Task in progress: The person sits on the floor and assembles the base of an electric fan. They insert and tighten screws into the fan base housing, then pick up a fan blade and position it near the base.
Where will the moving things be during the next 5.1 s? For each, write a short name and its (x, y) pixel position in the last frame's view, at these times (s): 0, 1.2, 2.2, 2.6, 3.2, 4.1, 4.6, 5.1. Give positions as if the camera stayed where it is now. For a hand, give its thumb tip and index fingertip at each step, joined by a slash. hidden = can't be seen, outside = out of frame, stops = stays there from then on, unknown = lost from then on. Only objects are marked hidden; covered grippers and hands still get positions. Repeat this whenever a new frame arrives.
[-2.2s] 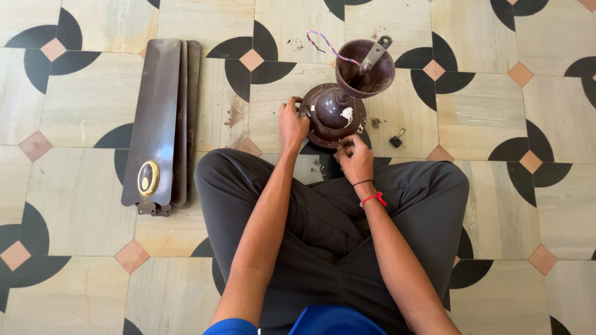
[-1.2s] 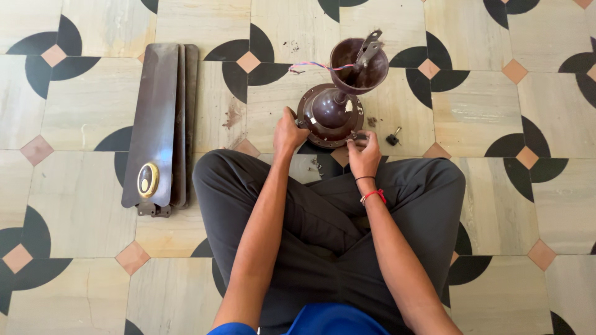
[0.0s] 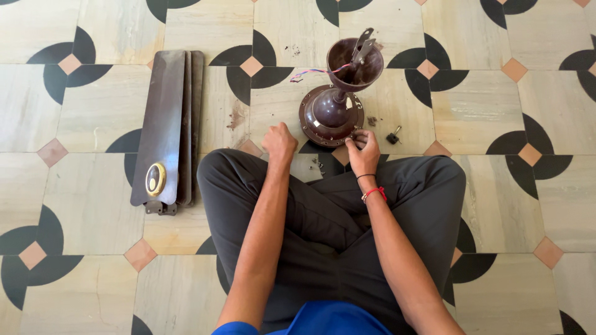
left hand: (288, 140)/(285, 135) (294, 140)/(294, 137) (298, 140)/(299, 139) (298, 142)/(299, 138) (295, 143)/(296, 138) (292, 142)/(289, 137) stops

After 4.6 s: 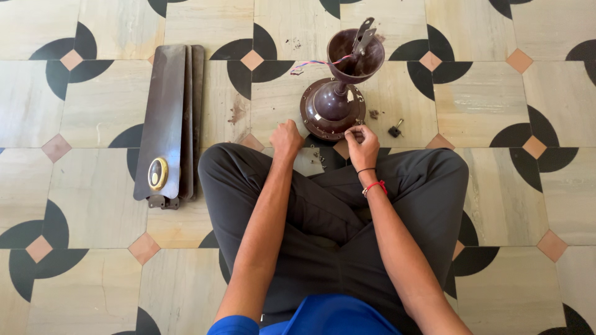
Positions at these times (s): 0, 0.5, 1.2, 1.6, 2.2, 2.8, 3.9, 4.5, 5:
small metal screw: (349, 130) (349, 131) (349, 131) (348, 132) (335, 132) stops
left hand: (295, 136)/(292, 132) (293, 137)/(291, 134) (298, 139)/(292, 135) (313, 123)/(313, 133) (333, 129)/(331, 129) (329, 130)/(329, 130) (320, 125)/(316, 124) stops
right hand: (348, 131)/(349, 132) (348, 132)/(349, 132) (348, 132)/(349, 133) (347, 132)/(348, 133) (336, 138)/(338, 129) stops

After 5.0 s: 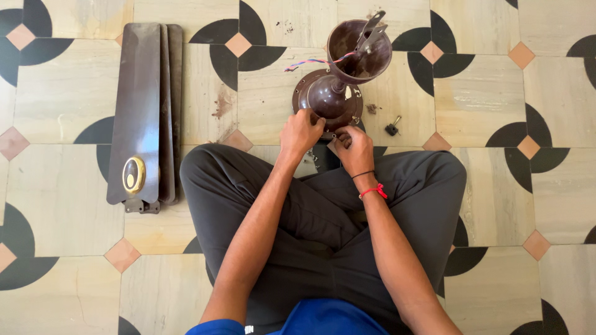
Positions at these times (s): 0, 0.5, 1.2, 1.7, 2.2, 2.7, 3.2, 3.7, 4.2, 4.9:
small metal screw: (334, 136) (334, 135) (335, 135) (316, 156) (319, 157) hidden hidden hidden hidden hidden
left hand: (323, 120)/(315, 120) (323, 120)/(316, 120) (323, 120)/(315, 120) (322, 118)/(312, 118) (322, 118)/(312, 118) (319, 115)/(313, 114) (288, 80)/(281, 79) (298, 85)/(294, 88) (297, 86)/(294, 90) (298, 107)/(299, 111)
right hand: (336, 140)/(336, 132) (335, 139)/(337, 133) (335, 138)/(337, 131) (314, 158)/(318, 152) (320, 162)/(322, 156) (321, 160)/(326, 156) (359, 133)/(364, 133) (362, 118)/(363, 124) (364, 117)/(364, 121) (365, 111)/(364, 112)

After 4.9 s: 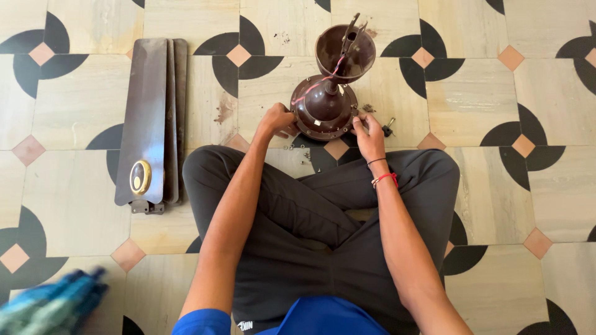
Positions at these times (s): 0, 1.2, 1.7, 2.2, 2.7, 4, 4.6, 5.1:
brown ceiling fan motor with downrod and canopy: (329, 91) (323, 88) (315, 81) stops
left hand: (293, 118)/(295, 122) (288, 103)/(287, 108) (283, 101)/(280, 106) (284, 106)/(284, 113) (282, 100)/(271, 97) stops
right hand: (355, 118)/(355, 120) (352, 121)/(350, 124) (347, 115)/(346, 117) (349, 111)/(346, 110) (346, 127)/(351, 126) (340, 132)/(343, 132) stops

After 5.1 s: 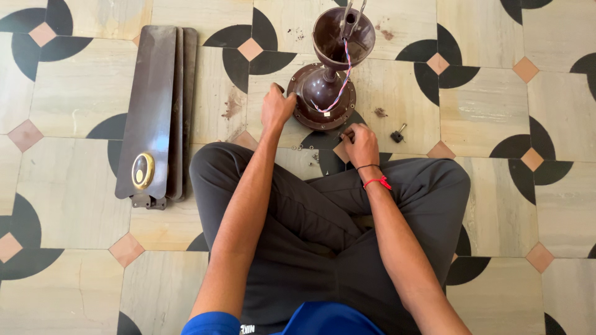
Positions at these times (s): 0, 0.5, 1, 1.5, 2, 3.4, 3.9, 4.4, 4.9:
small metal screw: hidden hidden (325, 154) (324, 153) (322, 150) (328, 138) (351, 121) stops
right hand: (343, 135)/(346, 134) (341, 137)/(343, 135) (326, 156)/(330, 150) (325, 156)/(328, 148) (323, 154)/(323, 145) (328, 139)/(331, 134) (352, 120)/(354, 118) stops

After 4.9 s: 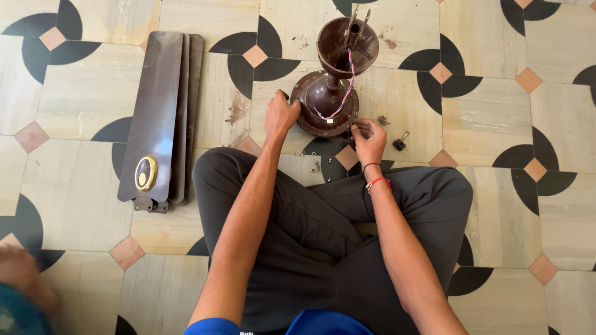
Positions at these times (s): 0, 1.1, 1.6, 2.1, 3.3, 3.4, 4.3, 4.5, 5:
left hand: (296, 102)/(284, 98) (296, 102)/(285, 98) (296, 101)/(286, 97) (296, 102)/(285, 98) (297, 101)/(286, 97) (297, 101)/(287, 98) (294, 105)/(291, 103) stops
right hand: (354, 126)/(355, 120) (351, 126)/(353, 120) (351, 126)/(353, 118) (351, 126)/(352, 118) (352, 131)/(359, 121) (350, 132)/(359, 120) (342, 137)/(355, 118) stops

